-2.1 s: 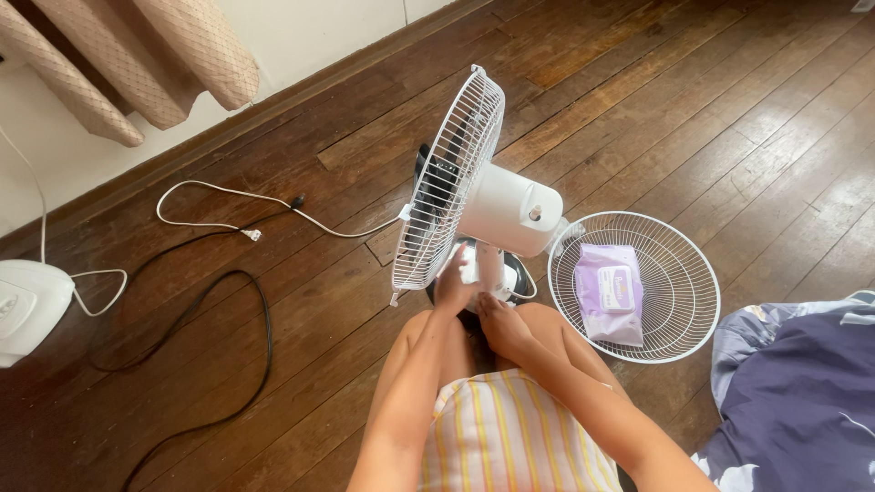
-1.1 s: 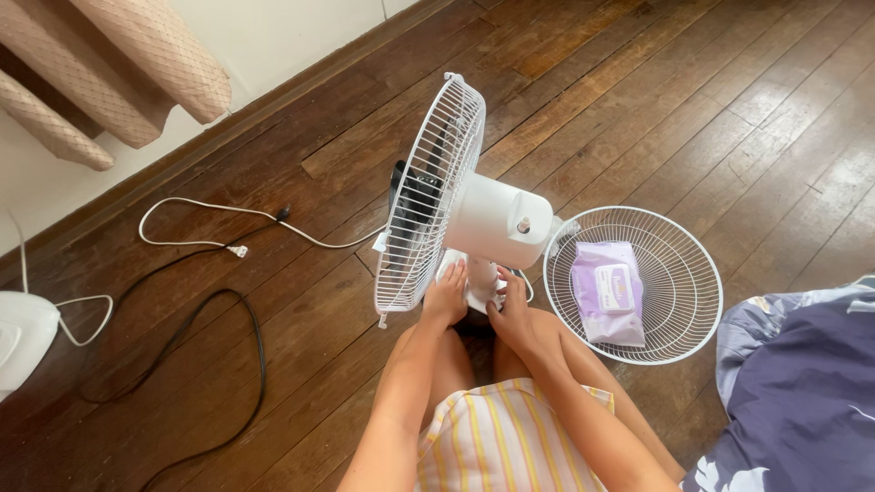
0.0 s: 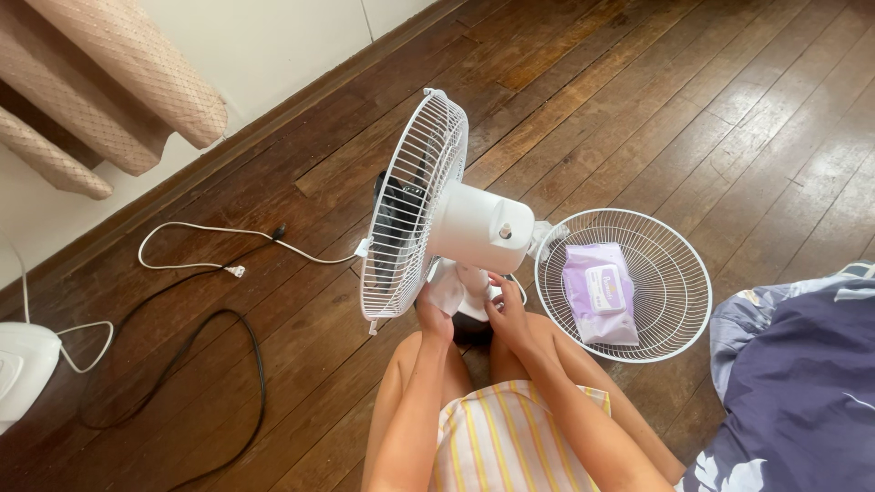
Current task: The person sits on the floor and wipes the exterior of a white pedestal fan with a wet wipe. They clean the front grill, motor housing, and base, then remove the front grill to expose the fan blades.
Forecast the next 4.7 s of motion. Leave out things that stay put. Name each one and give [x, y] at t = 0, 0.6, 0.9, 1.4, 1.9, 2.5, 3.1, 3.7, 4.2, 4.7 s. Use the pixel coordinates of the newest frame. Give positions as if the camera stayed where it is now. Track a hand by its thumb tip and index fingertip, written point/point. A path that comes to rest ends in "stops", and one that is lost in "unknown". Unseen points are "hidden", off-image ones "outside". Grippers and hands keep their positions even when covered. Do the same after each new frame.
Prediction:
white wet wipe: [446, 290] [466, 293] [475, 285] [478, 283] [479, 286] [473, 291] [475, 292] [483, 293] [486, 290] [472, 294]
purple pack of wet wipes: [600, 292] [600, 292] [600, 292] [600, 292] [600, 292] [600, 292] [600, 292] [598, 286] [598, 272] [501, 395]
left hand: [425, 280]/[433, 268] [439, 268]/[446, 263] [448, 259]/[456, 253] [455, 256]/[473, 258] [451, 255]/[461, 248] [457, 276]/[458, 267] [469, 287]/[463, 279] [470, 285]/[464, 275] [470, 283]/[466, 272] [460, 283]/[456, 273]
right hand: [487, 302]/[489, 272] [489, 299]/[490, 270] [489, 297]/[491, 273] [487, 295]/[492, 274] [489, 298]/[492, 275] [486, 286]/[486, 283] [483, 281]/[485, 270] [578, 282]/[628, 250] [594, 285]/[623, 238] [526, 415]/[475, 360]

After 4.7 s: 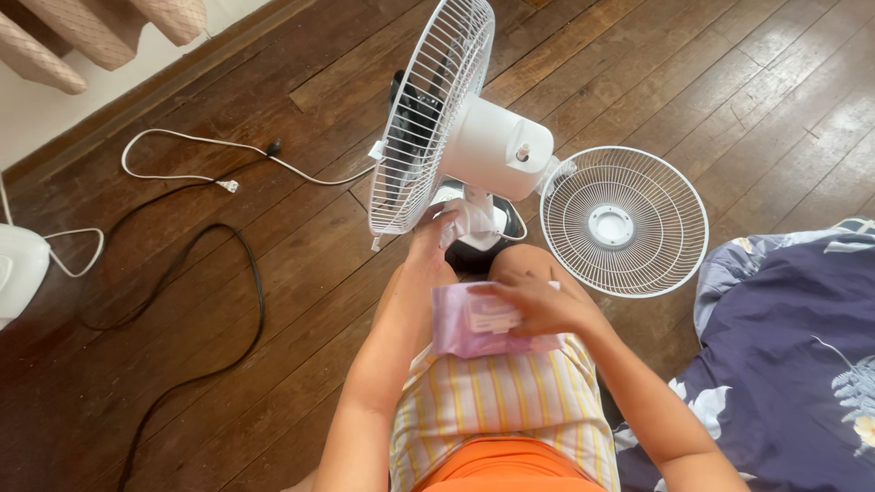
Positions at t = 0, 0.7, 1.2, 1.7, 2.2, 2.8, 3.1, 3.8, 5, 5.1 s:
white wet wipe: [466, 225] [483, 231] [533, 214] [536, 229] [525, 248] [474, 143] [478, 150] [460, 148] [509, 117] [513, 115]
left hand: [455, 214]/[451, 204] [475, 227]/[475, 211] [494, 233]/[494, 202] [490, 229]/[486, 198] [511, 232]/[508, 227] [450, 57]/outside [448, 53]/outside [458, 48]/outside [469, 43]/outside [469, 43]/outside
right hand: [514, 337]/[469, 285] [495, 230]/[492, 218] [572, 192]/[552, 196] [571, 190]/[551, 202] [538, 222]/[526, 220] [492, 158]/[476, 132] [512, 136]/[516, 106] [466, 176]/[472, 111] [495, 99]/[484, 128] [506, 103]/[498, 117]

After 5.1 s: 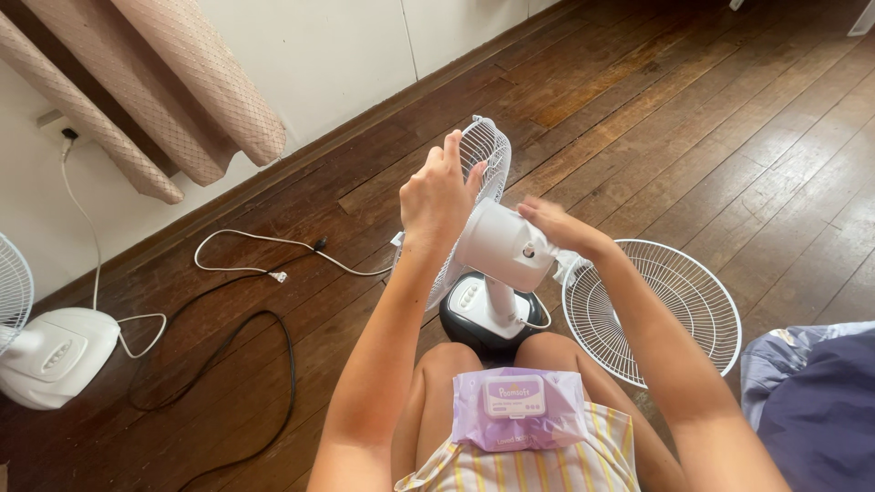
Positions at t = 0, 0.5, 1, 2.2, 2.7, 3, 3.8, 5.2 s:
white wet wipe: [528, 215] [529, 226] [545, 243] [503, 227] [492, 240] [496, 231] [538, 224] [532, 262]
right hand: [521, 206]/[515, 216] [531, 231]/[519, 213] [535, 270]/[547, 235] [464, 272]/[471, 226] [481, 206]/[495, 205] [486, 196]/[485, 214] [551, 221]/[520, 216] [542, 252]/[534, 227]

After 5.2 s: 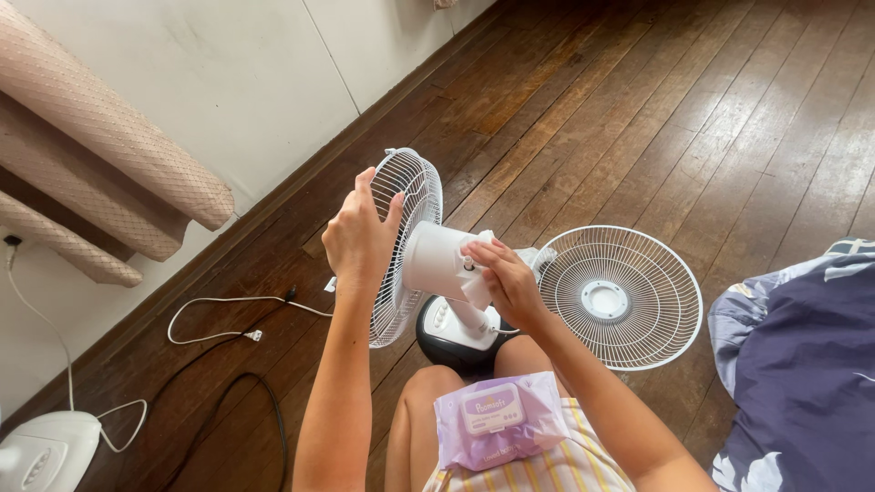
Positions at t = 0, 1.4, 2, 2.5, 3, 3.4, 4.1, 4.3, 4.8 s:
white wet wipe: [477, 277] [438, 252] [434, 246] [442, 250] [481, 246] [500, 304] [466, 314] stops
right hand: [484, 266]/[472, 244] [442, 300]/[408, 278] [443, 291]/[421, 257] [429, 226]/[435, 233] [476, 236]/[457, 247] [499, 277]/[478, 273] [458, 322]/[457, 299] stops

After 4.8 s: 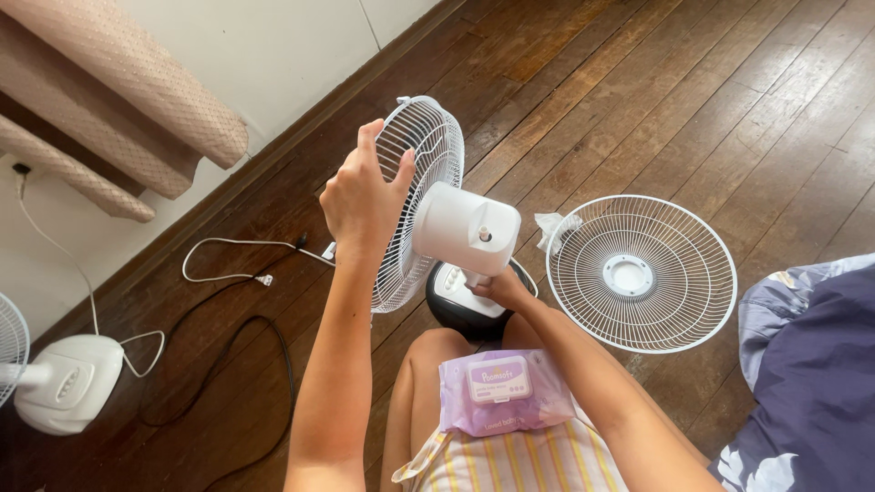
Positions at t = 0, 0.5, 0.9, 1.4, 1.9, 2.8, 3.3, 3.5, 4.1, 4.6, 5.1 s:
white wet wipe: [477, 280] [474, 281] [475, 283] [482, 296] [502, 292] [460, 302] [459, 292] [467, 296] [447, 301] [467, 324] [471, 327]
right hand: [468, 287]/[469, 264] [466, 287]/[468, 264] [466, 291]/[468, 264] [474, 304]/[476, 267] [508, 297]/[497, 278] [475, 300]/[453, 287] [469, 297]/[449, 278] [477, 327]/[462, 294] [456, 331]/[437, 303] [479, 328]/[461, 307] [488, 325]/[463, 320]

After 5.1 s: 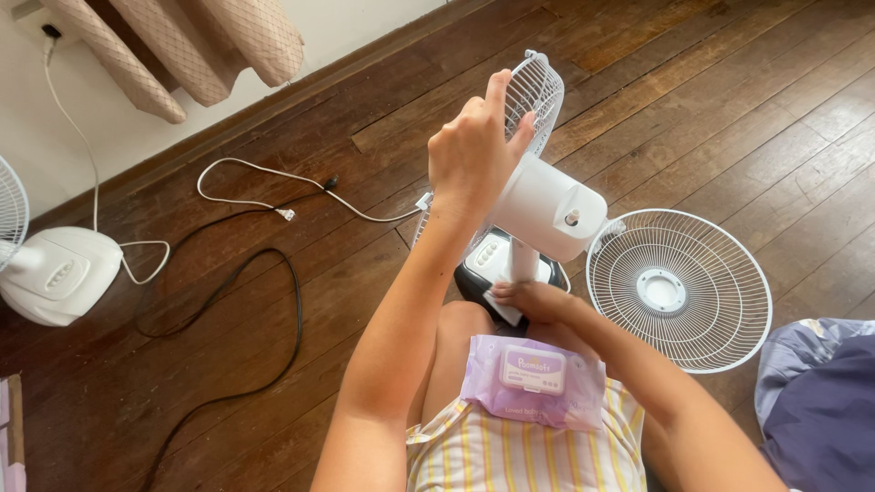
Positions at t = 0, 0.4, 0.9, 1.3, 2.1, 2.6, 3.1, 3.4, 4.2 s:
white wet wipe: [503, 306] [531, 301] [541, 289] [550, 280] [524, 199] [520, 83] [516, 90] [520, 124] [516, 162]
left hand: [532, 115]/[500, 72] [536, 114]/[503, 69] [535, 114]/[504, 69] [534, 113]/[502, 70] [497, 105]/[503, 70] [507, 83]/[508, 78] [491, 78]/[496, 75] [494, 74]/[500, 69] [510, 85]/[509, 79]
right hand: [521, 308]/[496, 298] [548, 301]/[538, 302] [531, 249]/[526, 239] [552, 278]/[542, 270] [520, 219]/[517, 183] [512, 125]/[514, 74] [527, 110]/[523, 67] [500, 178]/[494, 141] [503, 194]/[499, 178]

